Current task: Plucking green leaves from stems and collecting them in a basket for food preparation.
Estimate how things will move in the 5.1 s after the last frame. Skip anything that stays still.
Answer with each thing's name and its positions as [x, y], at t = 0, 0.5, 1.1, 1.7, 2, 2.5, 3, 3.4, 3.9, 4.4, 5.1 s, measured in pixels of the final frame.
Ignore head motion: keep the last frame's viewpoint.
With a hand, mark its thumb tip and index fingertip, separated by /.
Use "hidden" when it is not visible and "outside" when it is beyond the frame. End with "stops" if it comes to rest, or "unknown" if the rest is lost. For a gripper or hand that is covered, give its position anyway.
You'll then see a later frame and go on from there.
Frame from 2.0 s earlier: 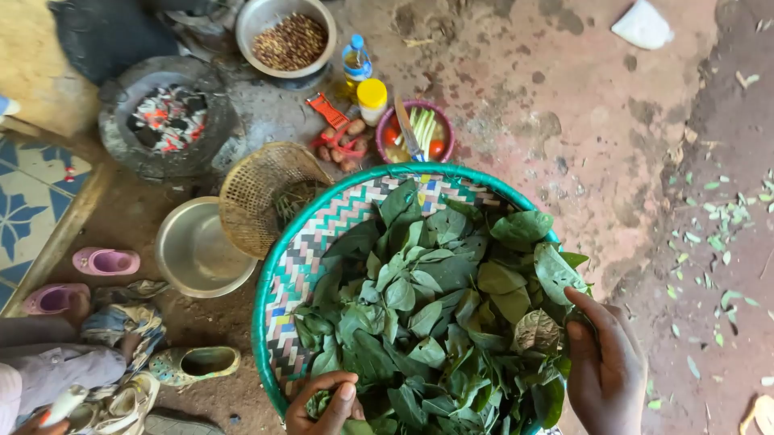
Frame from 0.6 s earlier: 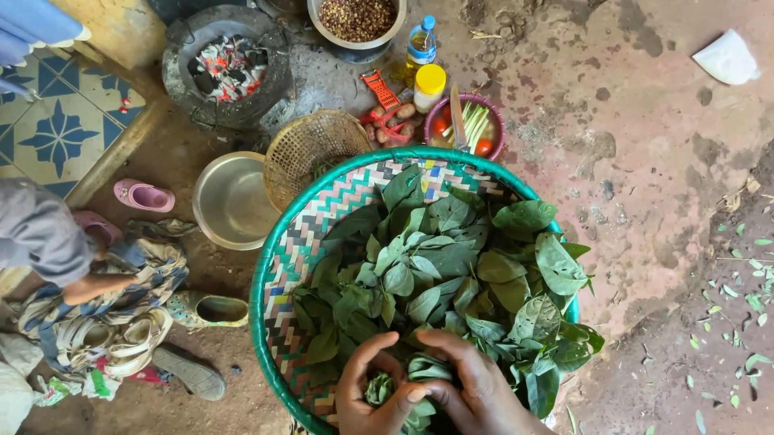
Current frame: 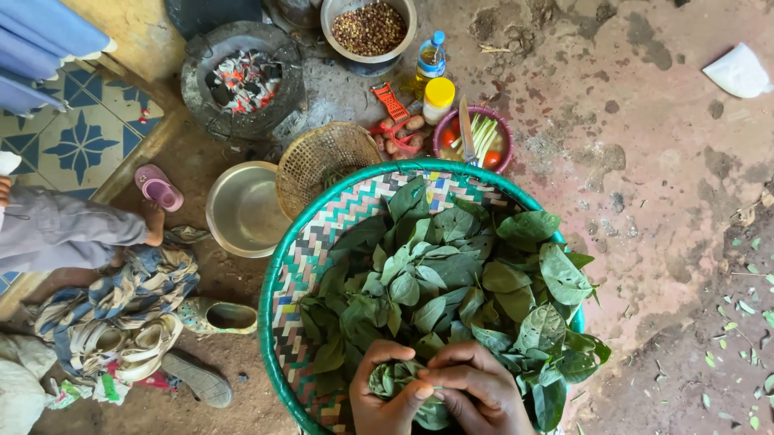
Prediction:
bunch of green leaves: [399, 385] [331, 405] [350, 410] [371, 404] [407, 410] outside outside outside outside outside outside
leafy green sprig: hidden hidden hidden [527, 359] [480, 390] [456, 417] [459, 429] outside hidden hidden hidden
left hand: [423, 372]/[413, 357] [364, 369]/[348, 397] [367, 377]/[353, 396] [404, 385]/[393, 386] [423, 403]/[444, 363] [474, 424]/[485, 417] [403, 427]/[407, 405] [467, 421]/[466, 392] outside outside/[462, 434] [464, 431]/[457, 420]
right hand: [432, 387]/[420, 377] outside/[376, 422] [431, 352]/[426, 343] [585, 354]/[589, 342] outside [491, 420]/[480, 390] [493, 404]/[482, 400] [470, 420]/[463, 411] outside [483, 424]/[477, 416] [478, 425]/[463, 424]

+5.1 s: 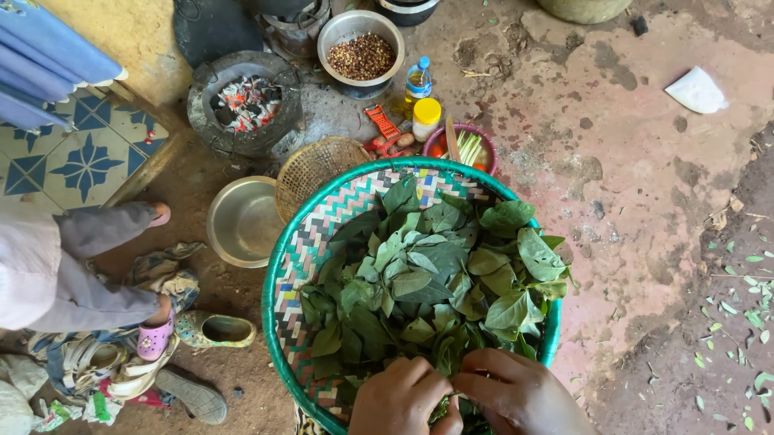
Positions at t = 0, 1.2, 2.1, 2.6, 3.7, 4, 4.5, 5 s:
bunch of green leaves: [443, 411] [421, 401] [413, 414] [342, 397] [391, 422] [403, 424] [416, 425] [420, 428]
left hand: [454, 399]/[448, 390] [456, 406]/[449, 375] [454, 420]/[453, 424] [313, 378]/[325, 363] [432, 411]/[432, 396] [430, 403]/[431, 395] [434, 411]/[434, 411] [435, 409]/[431, 403]
right hand: [465, 387]/[452, 385] [471, 379]/[461, 371] [505, 378]/[500, 373] [695, 322]/[701, 318] [450, 394]/[443, 388] [473, 388]/[435, 371] [442, 405]/[434, 399] [441, 414]/[434, 405]

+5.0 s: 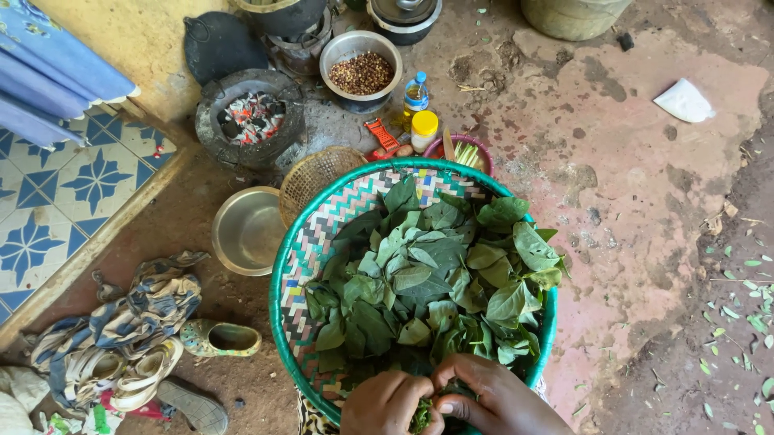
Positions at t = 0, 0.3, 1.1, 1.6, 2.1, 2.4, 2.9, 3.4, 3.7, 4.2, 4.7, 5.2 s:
bunch of green leaves: [421, 414] [418, 409] [398, 401] [399, 396] [382, 396] [410, 401] [425, 408] [424, 409] [406, 403] [394, 402] [359, 411] [346, 408]
leafy green sprig: hidden hidden hidden hidden hidden hidden hidden hidden hidden hidden [404, 256] [389, 250]
left hand: [435, 398]/[432, 392] [437, 385]/[429, 401] [433, 384]/[433, 381] [424, 376]/[422, 375] [404, 374]/[403, 366] [444, 387]/[444, 385] [466, 401]/[466, 393] [463, 407]/[462, 398] [435, 396]/[421, 396] [435, 398]/[416, 370] [304, 398]/[331, 397] [353, 387]/[337, 393]
right hand: [440, 396]/[434, 391] [440, 387]/[434, 388] [433, 399]/[423, 399] [428, 382]/[418, 400] [471, 358]/[461, 352] [457, 394]/[449, 403] [559, 376]/[581, 310] [504, 420]/[437, 334] [442, 392]/[427, 367] [430, 400]/[417, 399] [408, 407]/[395, 409] [426, 292]/[401, 284]

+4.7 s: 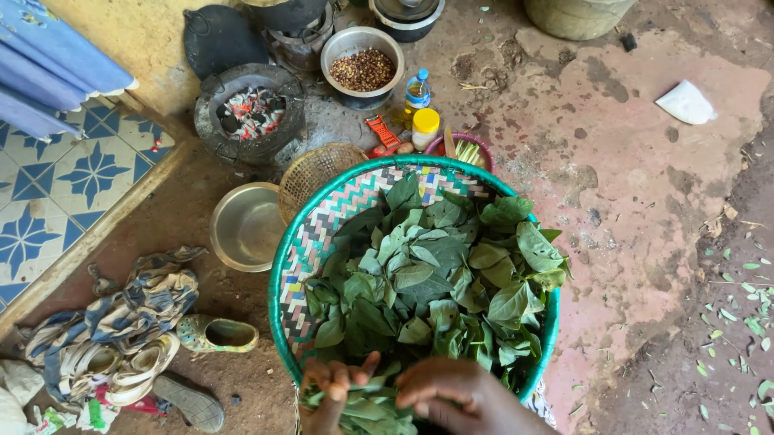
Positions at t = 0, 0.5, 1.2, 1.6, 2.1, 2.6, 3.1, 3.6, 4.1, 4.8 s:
bunch of green leaves: [357, 407] [344, 404] [349, 403] [392, 401] [402, 407] [351, 412] [358, 391] [407, 396] [402, 434] [341, 401]
leafy green sprig: [405, 251] [390, 245] [453, 337] [438, 359] [422, 381] [476, 333] [419, 388] [417, 368] hidden hidden
left hand: [302, 393]/[329, 393] [351, 383]/[335, 388] [383, 382]/[376, 376] [424, 380]/[419, 368] [426, 388]/[418, 379] [388, 388]/[387, 388] [391, 385]/[396, 365] [427, 379]/[420, 359] outside/[443, 433] [373, 385]/[360, 399]
right hand: [408, 403]/[394, 405] [426, 288]/[401, 280] [482, 355]/[489, 336] [474, 353]/[473, 343] [422, 406]/[415, 374] [507, 334]/[511, 334] [432, 369]/[429, 361] [419, 382]/[419, 369] [499, 401]/[489, 415] [438, 408]/[421, 389]

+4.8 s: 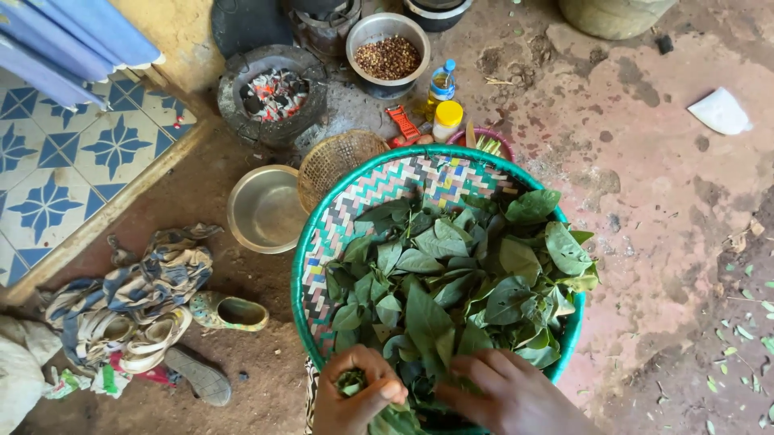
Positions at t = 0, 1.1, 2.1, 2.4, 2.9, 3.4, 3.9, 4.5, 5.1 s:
bunch of green leaves: [363, 393] [417, 393] [427, 383] [406, 390] [424, 401] [414, 393] [441, 406] [372, 396] [427, 393]
leafy green sprig: [433, 332] [466, 346] [496, 340] [512, 319] [495, 357] [490, 376] [480, 387] [508, 357] [472, 382]
left hand: [397, 380]/[382, 393] [453, 369]/[444, 347] [450, 362]/[439, 361] [436, 366]/[435, 357] [468, 380]/[463, 374] [460, 376]/[465, 363] [459, 379]/[453, 381] [407, 413]/[378, 407] [458, 366]/[452, 352]
right hand: [457, 409]/[441, 388] [478, 328]/[472, 323] [515, 320]/[500, 322] [571, 286]/[550, 289] [477, 372]/[479, 345] [461, 386]/[461, 370] [461, 383]/[459, 372] [521, 330]/[473, 314] [473, 366]/[462, 347]

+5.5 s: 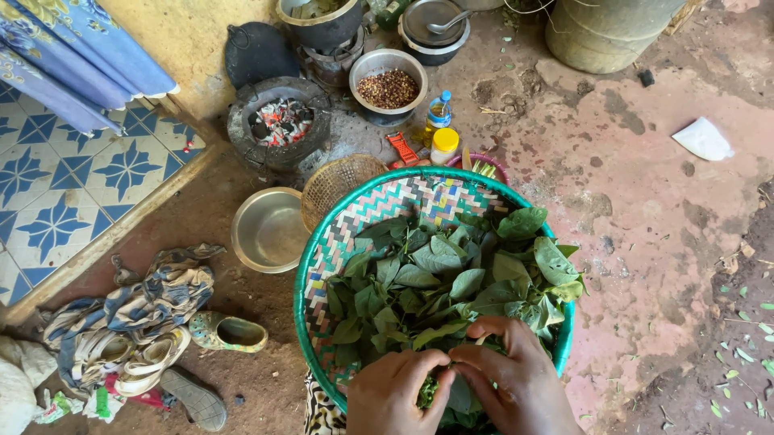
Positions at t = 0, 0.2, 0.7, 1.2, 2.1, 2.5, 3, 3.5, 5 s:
bunch of green leaves: [428, 391] [434, 390] [431, 406] [400, 392] [435, 404] [434, 416] [331, 417] [388, 407] [425, 428]
left hand: [452, 368]/[445, 358] [457, 371]/[445, 356] [452, 386]/[456, 390] [435, 389]/[422, 393] [455, 379]/[447, 373] [453, 389]/[442, 396] [301, 399]/[315, 400] [427, 403]/[426, 378] [466, 424]/outside
right hand: [458, 364]/[453, 353] [458, 366]/[452, 351] [461, 375]/[457, 382] [475, 353]/[468, 347] [449, 394]/[446, 369] [464, 386]/[467, 391] [551, 369]/[531, 368] [436, 378]/[438, 375] [483, 384]/[486, 384]

